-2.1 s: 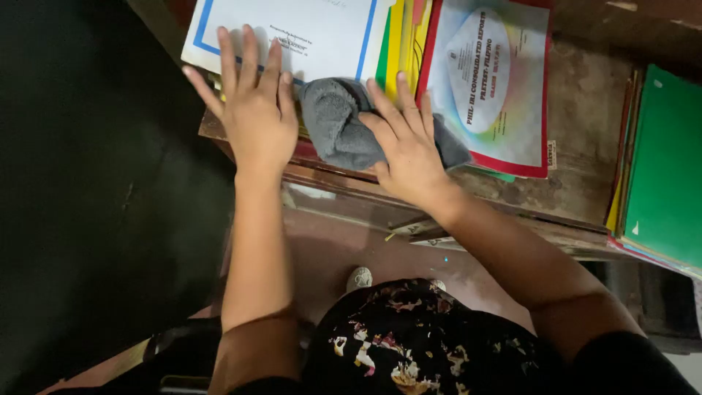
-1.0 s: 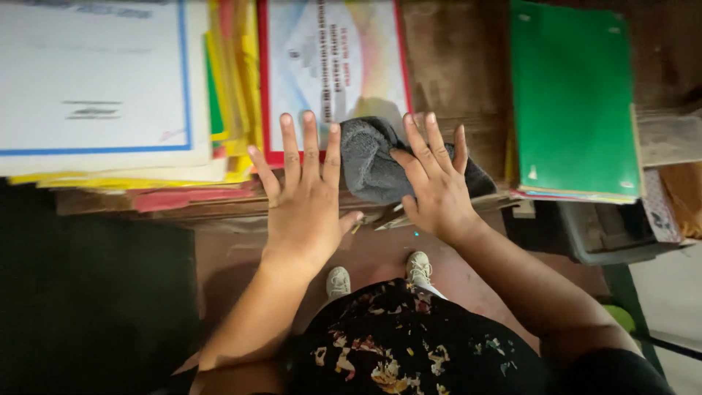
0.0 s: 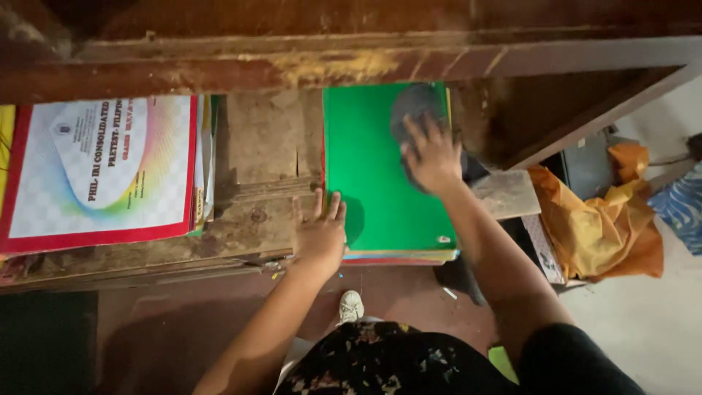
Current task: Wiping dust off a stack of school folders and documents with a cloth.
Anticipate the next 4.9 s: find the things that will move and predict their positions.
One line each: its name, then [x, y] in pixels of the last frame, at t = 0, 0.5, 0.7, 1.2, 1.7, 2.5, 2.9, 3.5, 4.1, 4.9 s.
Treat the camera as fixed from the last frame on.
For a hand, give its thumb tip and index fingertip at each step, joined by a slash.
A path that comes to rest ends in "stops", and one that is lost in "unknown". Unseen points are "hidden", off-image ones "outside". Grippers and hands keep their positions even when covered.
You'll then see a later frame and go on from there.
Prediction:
grey cloth: [428, 132] [397, 119] [438, 121] [401, 196] [361, 210] [484, 190] [464, 210] [462, 217] [471, 214] [510, 218]
green folder with white corner marks: [388, 167] [388, 167] [388, 167] [388, 167] [388, 167] [388, 167] [341, 197] [337, 208] [354, 213] [357, 210]
left hand: [344, 251]/[342, 206] [347, 228]/[345, 221] [342, 221]/[338, 220] [314, 207]/[314, 209] [323, 210]/[316, 196] [395, 232]/[374, 201] [418, 240]/[390, 188] [337, 269]/[353, 230] [385, 258]/[376, 204] [393, 254]/[380, 203]
right hand: [405, 149]/[404, 119] [363, 116]/[354, 115] [400, 111]/[400, 88] [384, 210]/[371, 191] [349, 224]/[331, 204] [482, 193]/[482, 191] [459, 221]/[471, 201] [458, 224]/[465, 204] [473, 221]/[482, 194] [520, 231]/[523, 206]

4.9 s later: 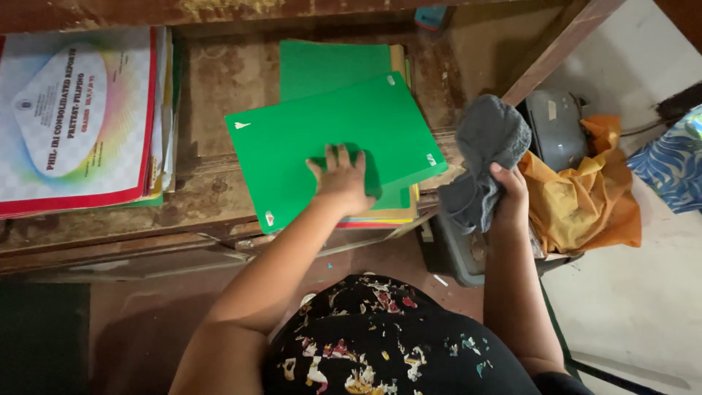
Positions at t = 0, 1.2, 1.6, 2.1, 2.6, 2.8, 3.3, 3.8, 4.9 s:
grey cloth: [483, 159] [441, 169] [455, 174] [440, 175] [463, 131] [450, 151] [441, 165] [434, 138] [403, 153]
green folder with white corner marks: [335, 148] [322, 149] [328, 149] [326, 150] [330, 149] [330, 144] [331, 144] [332, 133] [333, 129]
left hand: [373, 203]/[360, 155] [371, 203]/[345, 150] [375, 199]/[345, 147] [379, 200]/[348, 145] [346, 163]/[336, 167] [342, 156]/[327, 165] [344, 158]/[329, 167] [332, 145]/[318, 162] [330, 194]/[336, 147]
right hand: [492, 169]/[494, 148] [451, 161]/[446, 158] [459, 166]/[458, 165] [448, 163]/[440, 158] [467, 141]/[495, 96] [445, 172]/[435, 145] [432, 175]/[416, 160] [418, 160]/[402, 140] [362, 175]/[357, 156]

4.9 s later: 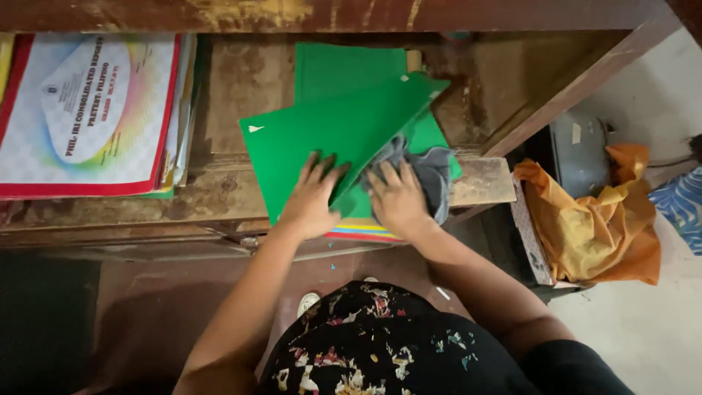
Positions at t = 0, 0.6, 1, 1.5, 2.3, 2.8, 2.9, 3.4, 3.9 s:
grey cloth: [415, 176] [421, 161] [416, 163] [390, 180] [320, 166] [370, 209] [402, 194] [433, 135] [339, 163]
green folder with white corner marks: [346, 148] [347, 148] [336, 127] [340, 122] [340, 121] [350, 122] [350, 122] [329, 158] [338, 156]
left hand: [338, 213]/[347, 167] [284, 164]/[270, 156] [209, 94]/[182, 95] [278, 166]/[269, 158] [265, 166]/[268, 162] [296, 170]/[289, 160] [293, 172]/[287, 162] [260, 177]/[253, 161] [277, 174]/[237, 147]
right hand: [372, 195]/[367, 175] [398, 171]/[393, 156] [387, 185]/[381, 161] [358, 206]/[347, 185] [299, 199]/[282, 172] [367, 249]/[347, 244] [392, 225]/[384, 225] [421, 155]/[411, 127] [326, 185]/[311, 161]

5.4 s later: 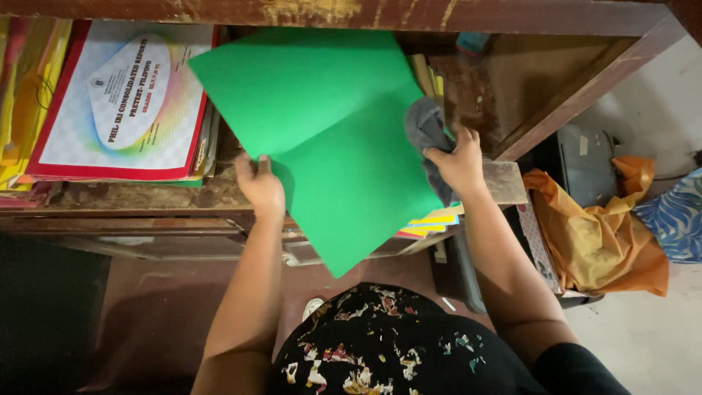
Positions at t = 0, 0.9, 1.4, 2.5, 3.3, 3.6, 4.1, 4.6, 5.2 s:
grey cloth: [433, 143] [422, 174] [511, 152] [396, 176] [374, 184] [455, 141] [407, 89] [346, 112] [376, 157]
green folder with white corner marks: [335, 132] [325, 111] [403, 129] [440, 130] [427, 129] [451, 134] [456, 136] [449, 144] [443, 144]
left hand: [266, 156]/[259, 152] [279, 161]/[270, 161] [385, 196]/[406, 209] [334, 173]/[326, 158] [316, 145]/[312, 136] [340, 178]/[336, 161] [343, 169]/[330, 153] [342, 171]/[334, 155] [333, 173]/[320, 162]
right hand: [430, 156]/[450, 131] [424, 159]/[425, 167] [480, 153]/[510, 128] [389, 198]/[356, 187] [359, 207]/[331, 187] [432, 150]/[429, 116] [391, 101]/[367, 81] [331, 133]/[303, 119] [365, 182]/[338, 157]

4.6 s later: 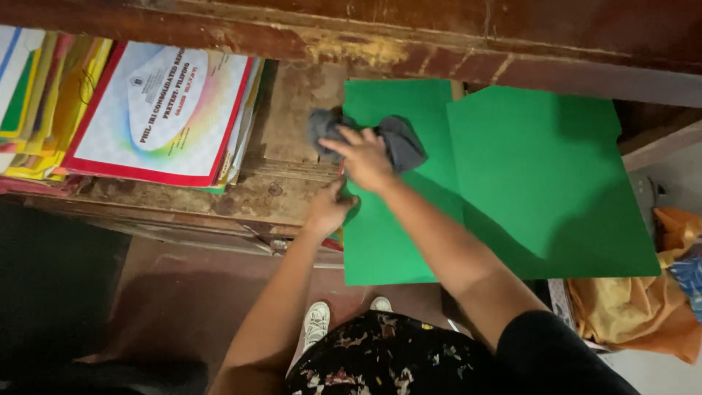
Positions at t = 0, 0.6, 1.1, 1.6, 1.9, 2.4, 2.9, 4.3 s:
grey cloth: [367, 139] [394, 192] [405, 198] [510, 177] [513, 177] [453, 205] [462, 207] [374, 216]
green folder with white corner marks: [472, 184] [466, 186] [371, 168] [415, 158] [412, 166] [398, 177] [408, 177] [345, 157]
left hand: [356, 199]/[350, 180] [347, 201]/[335, 188] [271, 116]/[296, 107] [399, 205]/[395, 172] [399, 206]/[393, 176] [373, 213]/[361, 198] [368, 230]/[346, 185] [304, 235]/[258, 177]
right hand: [350, 160]/[323, 142] [379, 216]/[354, 189] [392, 205]/[405, 180] [507, 183]/[519, 173] [502, 187]/[532, 168] [450, 210]/[471, 198] [452, 214]/[477, 198] [365, 228]/[392, 208]

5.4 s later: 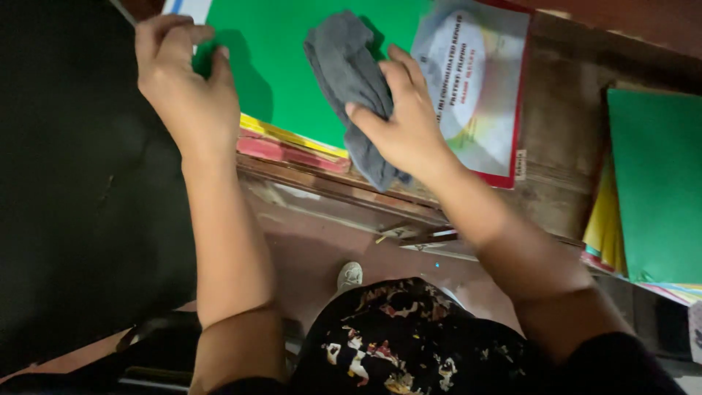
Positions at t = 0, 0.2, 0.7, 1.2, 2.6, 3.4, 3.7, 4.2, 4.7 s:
grey cloth: [353, 88] [326, 72] [295, 82] [310, 93] [443, 117] outside [620, 204] [587, 136] [545, 139]
green folder with white corner marks: [307, 55] [269, 45] [279, 37] [291, 51] stops
left hand: [217, 50]/[212, 33] [189, 32]/[179, 17] [205, 49]/[193, 19] [200, 47]/[193, 11] [382, 165]/[365, 93] [592, 231]/[554, 165] [562, 229]/[557, 165] [558, 227]/[545, 166] [555, 223]/[540, 169]
right hand: [352, 106]/[375, 69] [323, 79]/[344, 43] [273, 118]/[284, 48] [321, 127]/[296, 81] [458, 170]/[447, 110] outside [598, 223]/[598, 189] [556, 151]/[560, 125] [517, 148]/[518, 126]

